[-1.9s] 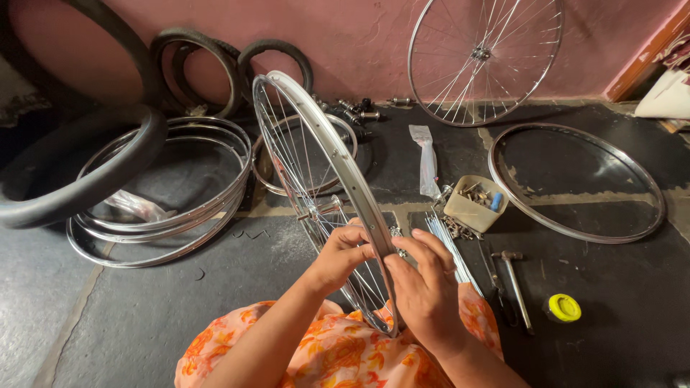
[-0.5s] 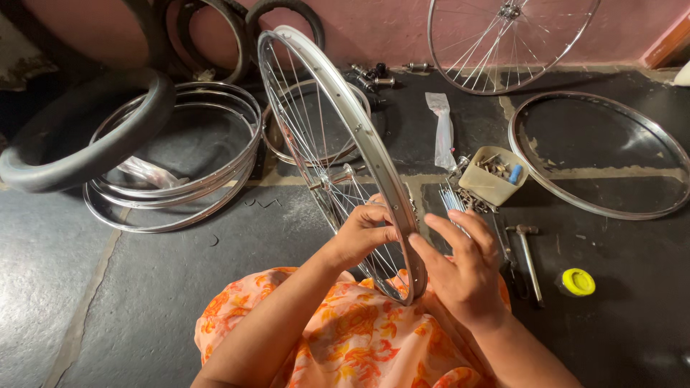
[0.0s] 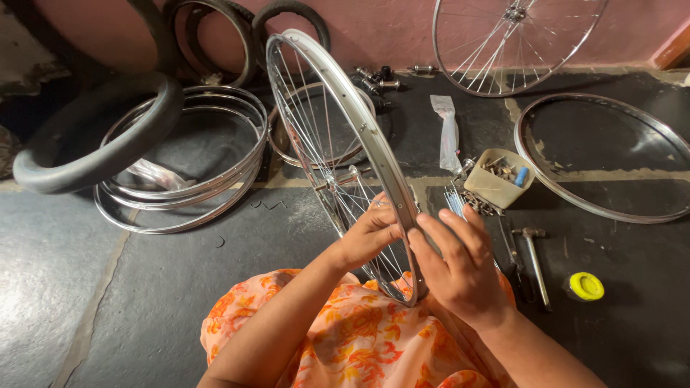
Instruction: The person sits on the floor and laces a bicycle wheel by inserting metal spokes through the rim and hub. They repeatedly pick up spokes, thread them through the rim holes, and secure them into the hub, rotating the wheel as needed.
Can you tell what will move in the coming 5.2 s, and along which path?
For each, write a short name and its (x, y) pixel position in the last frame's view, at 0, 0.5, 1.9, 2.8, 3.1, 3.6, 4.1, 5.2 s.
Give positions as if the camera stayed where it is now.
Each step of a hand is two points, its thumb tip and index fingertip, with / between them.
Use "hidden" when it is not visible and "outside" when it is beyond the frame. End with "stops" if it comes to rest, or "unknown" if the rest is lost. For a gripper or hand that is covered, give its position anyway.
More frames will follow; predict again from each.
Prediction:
partly laced silver bicycle wheel: (343, 172) (344, 173) (343, 175) (340, 176) (339, 175) (335, 176) (334, 177) (279, 174)
left hand: (406, 233)/(418, 227) (406, 236)/(415, 226) (401, 236)/(412, 238) (399, 243)/(407, 238) (403, 241)/(415, 248) (401, 277)/(401, 271) (405, 277)/(405, 271) (253, 201)/(191, 124)
right hand: (413, 241)/(412, 232) (414, 234)/(416, 229) (430, 278)/(430, 251) (420, 278)/(429, 250) (422, 279)/(428, 251) (418, 282)/(430, 256) (418, 278)/(417, 277) (351, 272)/(344, 249)

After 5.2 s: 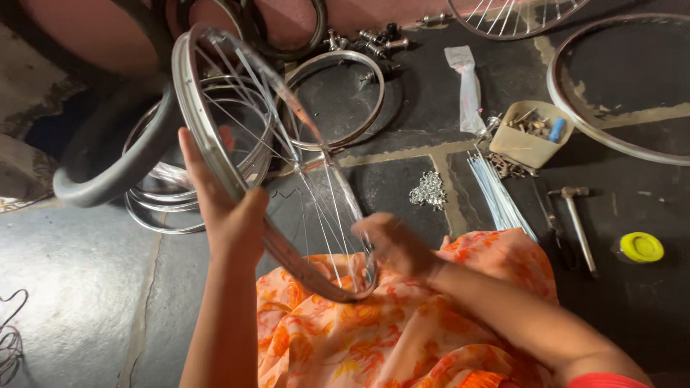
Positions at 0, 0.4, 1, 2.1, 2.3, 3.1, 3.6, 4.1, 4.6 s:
partly laced silver bicycle wheel: (282, 164) (302, 152) (292, 149) (299, 130) (299, 130) (298, 132) (298, 131) (302, 133) (315, 138)
thin metal spoke: hidden hidden hidden (386, 166) (385, 165) (384, 168) (385, 170) (381, 170) (353, 155)
left hand: (256, 197)/(180, 127) (287, 240)/(225, 171) (257, 230)/(197, 157) (199, 174)/(192, 106) (200, 173)/(192, 106) (198, 176)/(189, 110) (199, 179)/(191, 112) (206, 183)/(201, 118) (250, 190)/(234, 131)
right hand: (373, 253)/(362, 231) (506, 232)/(523, 219) (522, 219)/(523, 221) (429, 187)/(418, 175) (425, 185)/(415, 175) (422, 188)/(412, 177) (424, 192)/(413, 181) (415, 189)/(403, 178) (375, 161)/(372, 153)

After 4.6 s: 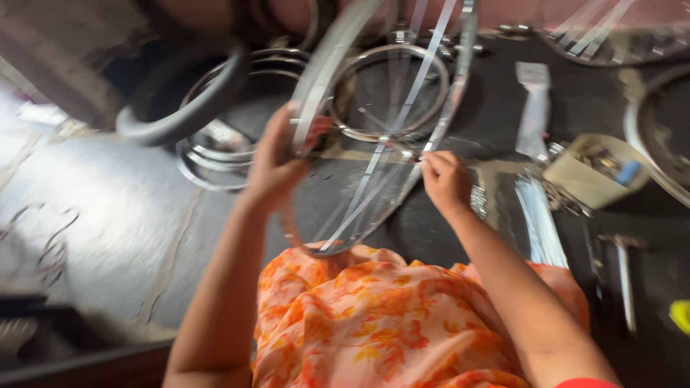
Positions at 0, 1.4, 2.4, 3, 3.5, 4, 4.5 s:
partly laced silver bicycle wheel: (377, 127) (378, 152) (361, 152) (356, 151) (356, 150) (353, 149) (351, 139)
thin metal spoke: (404, 152) hidden (375, 152) (330, 118) (357, 101) (357, 106) (341, 141)
left hand: (303, 164)/(302, 103) (378, 151)/(383, 155) (375, 130)/(375, 130) (296, 53)/(298, 55) (364, 57)/(338, 41) (336, 58)/(346, 35) (288, 137)/(310, 120)
right hand: (426, 163)/(425, 154) (409, 159)/(415, 149) (398, 160)/(408, 150) (391, 162)/(401, 154) (390, 164)/(400, 157) (387, 162)/(395, 153) (392, 150)/(388, 148)

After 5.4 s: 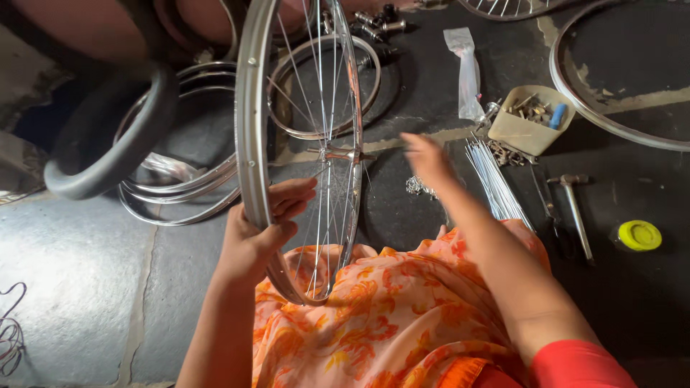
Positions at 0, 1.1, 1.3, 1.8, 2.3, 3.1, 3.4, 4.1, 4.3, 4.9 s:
partly laced silver bicycle wheel: (306, 145) (291, 144) (297, 138) (349, 119) (378, 120) (343, 144) (347, 143) (339, 147) stops
thin metal spoke: (309, 179) (295, 176) (301, 166) (341, 157) (378, 148) (352, 172) (354, 167) stops
small metal spoke nipple: hidden (421, 186) (428, 199) hidden hidden hidden (452, 202) (403, 175) (409, 180) (409, 177)
left hand: (291, 229)/(301, 185) (268, 232)/(271, 209) (283, 211)/(276, 196) (391, 158)/(384, 147) (400, 164)/(412, 155) (393, 189)/(400, 185) (401, 177)/(407, 173) (401, 176)/(406, 169) (402, 178)/(409, 172) (400, 172)/(409, 165)
right hand: (407, 150)/(402, 131) (416, 186)/(420, 186) (429, 201)/(424, 196) (380, 259)/(379, 252) (432, 234)/(428, 229) (419, 279)/(416, 273) (451, 208)/(448, 199) (414, 184)/(404, 174) (417, 184)/(410, 178) (421, 194)/(406, 179)

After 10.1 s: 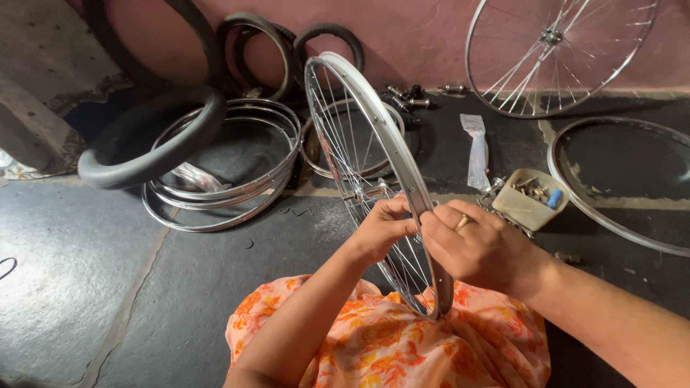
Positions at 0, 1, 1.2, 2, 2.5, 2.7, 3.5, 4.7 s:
partly laced silver bicycle wheel: (376, 188) (343, 173) (337, 175) (339, 174) (332, 168) (328, 170) (322, 166) (327, 173)
thin metal spoke: hidden hidden hidden hidden (507, 256) (496, 235) (394, 203) (317, 180)
left hand: (420, 228)/(422, 218) (353, 184)/(312, 140) (332, 196)/(304, 140) (296, 234)/(296, 175) (277, 223)/(279, 161) (271, 223)/(270, 162) (257, 214)/(252, 154) (235, 199)/(255, 167)
right hand: (436, 237)/(431, 223) (336, 299)/(335, 280) (330, 327)/(318, 299) (495, 288)/(510, 286) (516, 280)/(520, 282) (513, 257)/(506, 245) (431, 222)/(422, 213) (356, 204)/(359, 182)

